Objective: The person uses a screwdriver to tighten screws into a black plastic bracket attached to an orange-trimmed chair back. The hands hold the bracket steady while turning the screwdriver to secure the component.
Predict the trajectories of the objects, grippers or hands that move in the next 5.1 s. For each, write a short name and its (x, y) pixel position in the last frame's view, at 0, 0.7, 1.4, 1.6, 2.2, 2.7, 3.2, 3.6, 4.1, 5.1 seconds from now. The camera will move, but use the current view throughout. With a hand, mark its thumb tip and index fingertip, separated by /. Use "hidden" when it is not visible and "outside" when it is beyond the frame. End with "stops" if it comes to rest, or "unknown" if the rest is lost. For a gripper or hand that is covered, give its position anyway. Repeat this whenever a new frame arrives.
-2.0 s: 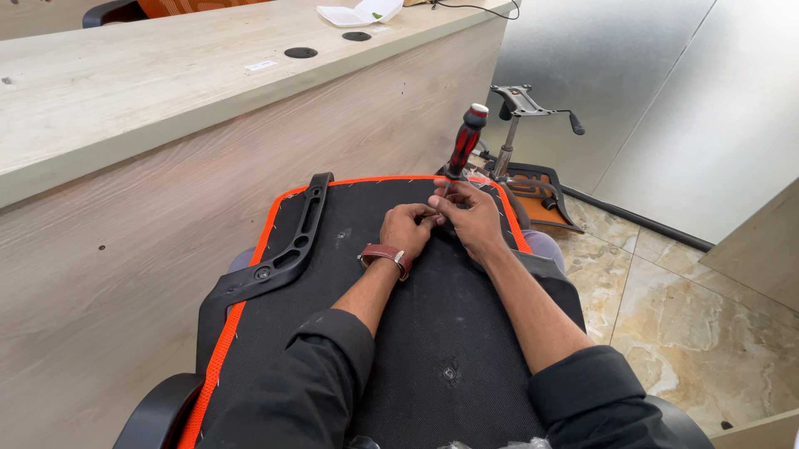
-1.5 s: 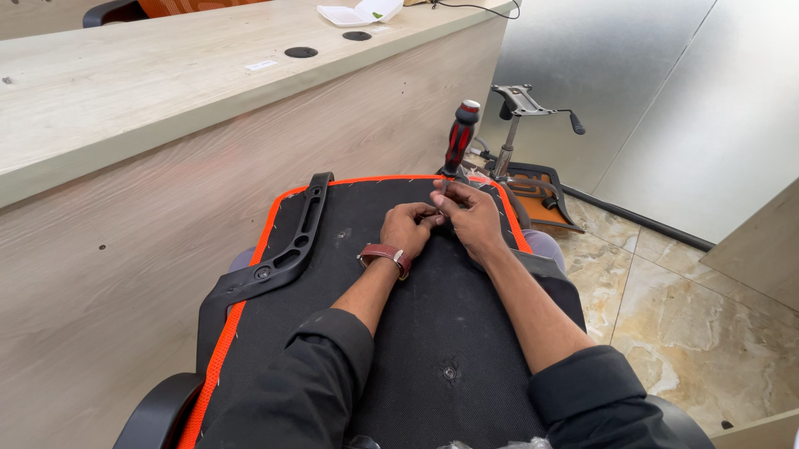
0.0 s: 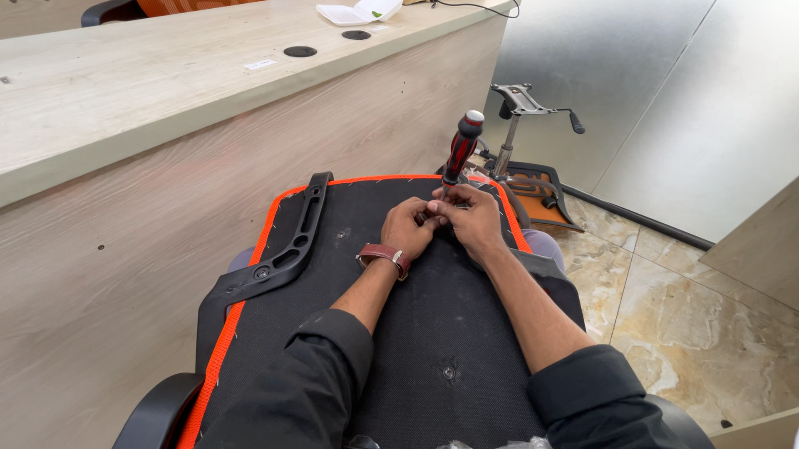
right hand: (431, 204)/(434, 196) (437, 201)/(434, 187) (436, 198)/(434, 187) (432, 204)/(432, 198) (435, 201)/(436, 192) (432, 202)/(435, 189) (440, 196)/(440, 180) (434, 203)/(435, 190) (433, 203)/(432, 194) (441, 199)/(439, 180)

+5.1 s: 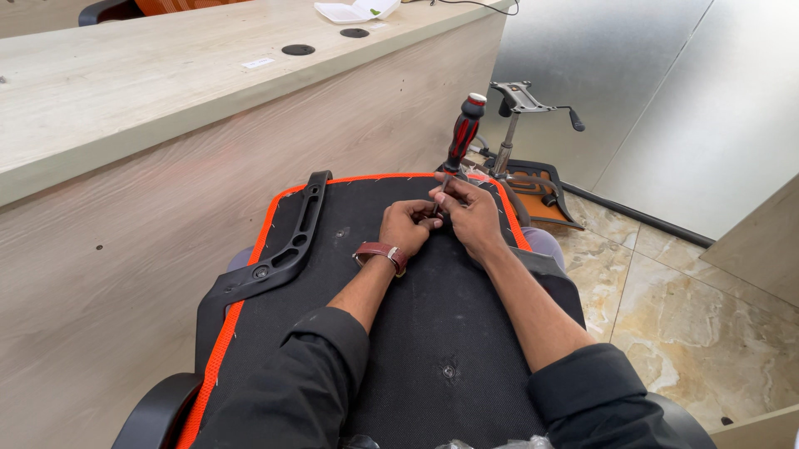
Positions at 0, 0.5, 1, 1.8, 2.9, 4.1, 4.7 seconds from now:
red and black screwdriver: (461, 142) (458, 149) (427, 153) (449, 149) (475, 147) (462, 136) (459, 139)
right hand: (438, 195)/(437, 177) (433, 198)/(435, 179) (424, 200)/(432, 195) (429, 196)/(434, 194) (443, 189)/(450, 168) (445, 153)/(451, 136) (444, 164)/(452, 138)

